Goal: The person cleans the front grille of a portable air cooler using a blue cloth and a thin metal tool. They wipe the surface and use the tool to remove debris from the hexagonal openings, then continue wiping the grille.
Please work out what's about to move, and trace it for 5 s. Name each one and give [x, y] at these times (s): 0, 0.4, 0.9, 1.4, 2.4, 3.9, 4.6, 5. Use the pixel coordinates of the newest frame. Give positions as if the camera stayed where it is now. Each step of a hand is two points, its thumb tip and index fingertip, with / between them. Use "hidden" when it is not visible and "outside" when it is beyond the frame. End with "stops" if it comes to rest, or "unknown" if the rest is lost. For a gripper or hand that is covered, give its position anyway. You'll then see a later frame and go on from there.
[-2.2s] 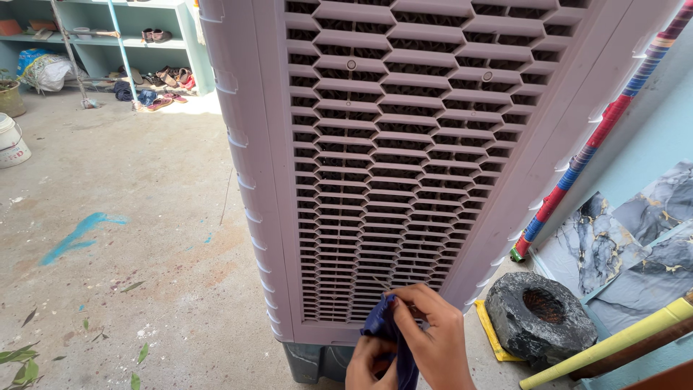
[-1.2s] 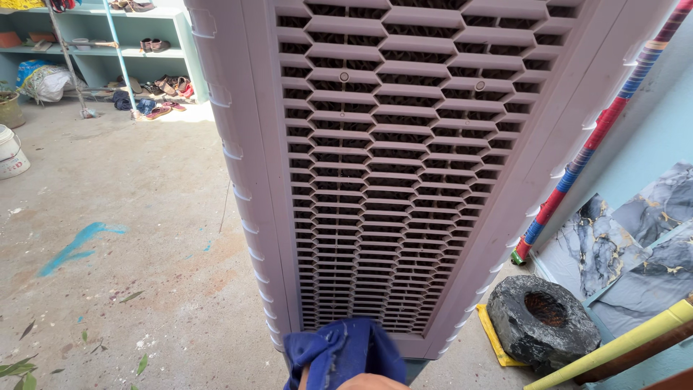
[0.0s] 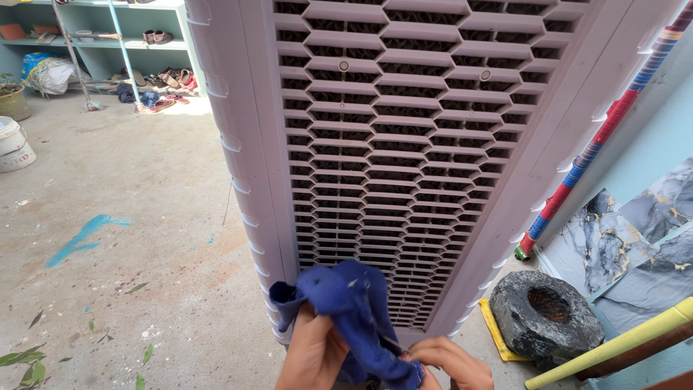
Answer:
blue cloth: [349, 319] [342, 290] [352, 283] [352, 280] [350, 282] [356, 277] stops
thin metal tool: hidden [420, 269] [416, 206] [395, 199] [386, 205] [396, 205] [401, 202] [391, 203]
left hand: [338, 299]/[341, 280] [353, 254]/[358, 243] [363, 236]/[369, 229] [362, 236]/[367, 231] [362, 236]/[369, 231] [353, 229]/[363, 230] [350, 229]/[359, 230] [350, 228]/[358, 229]
right hand: [414, 365]/[408, 358] [433, 324]/[425, 283] [425, 223]/[426, 209] [407, 207]/[408, 195] [398, 206]/[403, 213] [404, 210]/[407, 205] [418, 202]/[417, 198] [405, 202]/[403, 200]

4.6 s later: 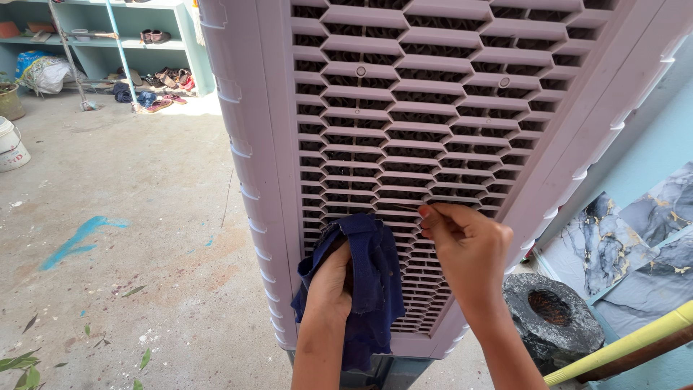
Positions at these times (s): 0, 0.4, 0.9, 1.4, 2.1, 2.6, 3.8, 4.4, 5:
blue cloth: [362, 284] [361, 285] [364, 288] [358, 335] [345, 247] [349, 243] [352, 276] [343, 288] [343, 293]
thin metal tool: [409, 209] [399, 210] [403, 206] [402, 208] [409, 214] [409, 210] [408, 217] [392, 217] [391, 222]
left hand: [355, 235]/[364, 236] [355, 235]/[363, 235] [365, 264]/[369, 256] [346, 308]/[346, 302] [372, 259]/[362, 240] [371, 252]/[361, 237] [371, 249]/[352, 241] [369, 254]/[355, 247] [370, 252]/[357, 246]
right hand: [427, 209]/[426, 205] [413, 209]/[412, 207] [417, 207]/[417, 204] [419, 210]/[418, 209] [426, 213]/[426, 214] [423, 213]/[423, 213] [419, 219]/[423, 223] [407, 236]/[405, 218] [402, 230]/[406, 221]

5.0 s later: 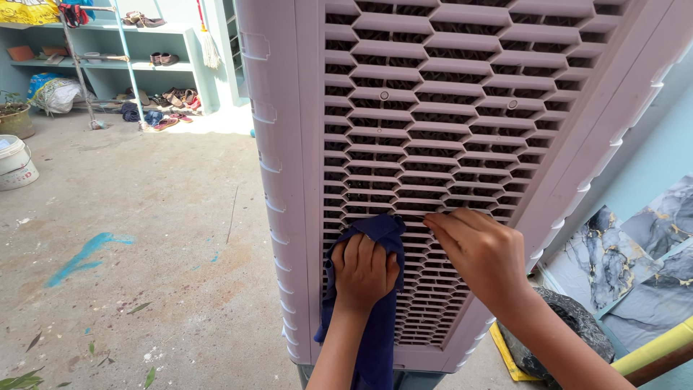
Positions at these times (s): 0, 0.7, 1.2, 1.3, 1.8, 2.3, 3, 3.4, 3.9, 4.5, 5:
thin metal tool: [418, 219] [408, 223] [416, 218] [413, 219] [409, 217] [401, 221] [399, 223] [407, 222] stops
left hand: [393, 252]/[380, 247] [393, 253]/[380, 247] [391, 262]/[379, 252] [390, 266]/[377, 257] [388, 269]/[376, 260] stops
right hand: [429, 226]/[432, 217] [432, 229]/[423, 218] [430, 222]/[431, 218] [428, 219]/[428, 214] [422, 221]/[424, 216] [413, 223]/[415, 218] [410, 224]/[415, 221] [420, 230]/[419, 219] [426, 235]/[421, 224] [440, 230]/[433, 219] [428, 234]/[425, 227]

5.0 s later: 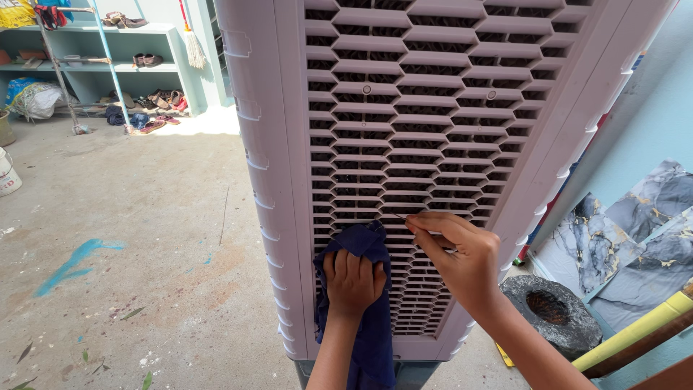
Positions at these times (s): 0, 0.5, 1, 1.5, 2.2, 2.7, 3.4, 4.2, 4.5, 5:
right hand: [416, 227]/[412, 220] [409, 228]/[419, 230] [410, 214]/[424, 234] [409, 229]/[415, 229] [413, 229]/[425, 240] [416, 226]/[417, 219] [409, 226]/[408, 217] [402, 224]/[403, 212] [410, 217]/[405, 209] [409, 214]/[406, 208]

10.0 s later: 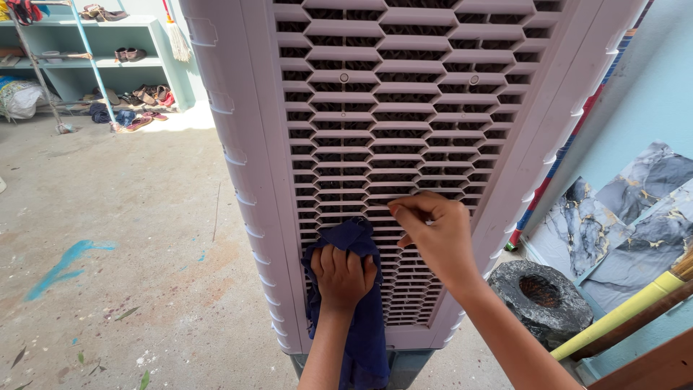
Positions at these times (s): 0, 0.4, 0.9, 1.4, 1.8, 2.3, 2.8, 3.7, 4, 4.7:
blue cloth: [346, 296] [346, 296] [345, 297] [346, 299] [348, 299] [351, 295] [382, 307] [414, 342] [391, 313] [513, 297]
thin metal tool: [382, 205] [394, 213] [385, 219] [389, 223] hidden hidden hidden hidden hidden hidden
left hand: [368, 255]/[354, 252] [366, 254]/[354, 252] [367, 255]/[354, 252] [367, 256]/[353, 252] [367, 254]/[353, 252] [365, 261]/[357, 250] [358, 283]/[337, 254] [393, 303]/[403, 302] [327, 252]/[334, 238] [432, 354]/[429, 341]
right hand: [398, 209]/[391, 202] [405, 221]/[401, 213] [399, 226]/[398, 217] [400, 229]/[397, 222] [439, 350]/[445, 351] [381, 321]/[395, 279] [414, 269]/[404, 249] [424, 324]/[432, 313] [467, 321]/[472, 329] [656, 186]/[553, 170]

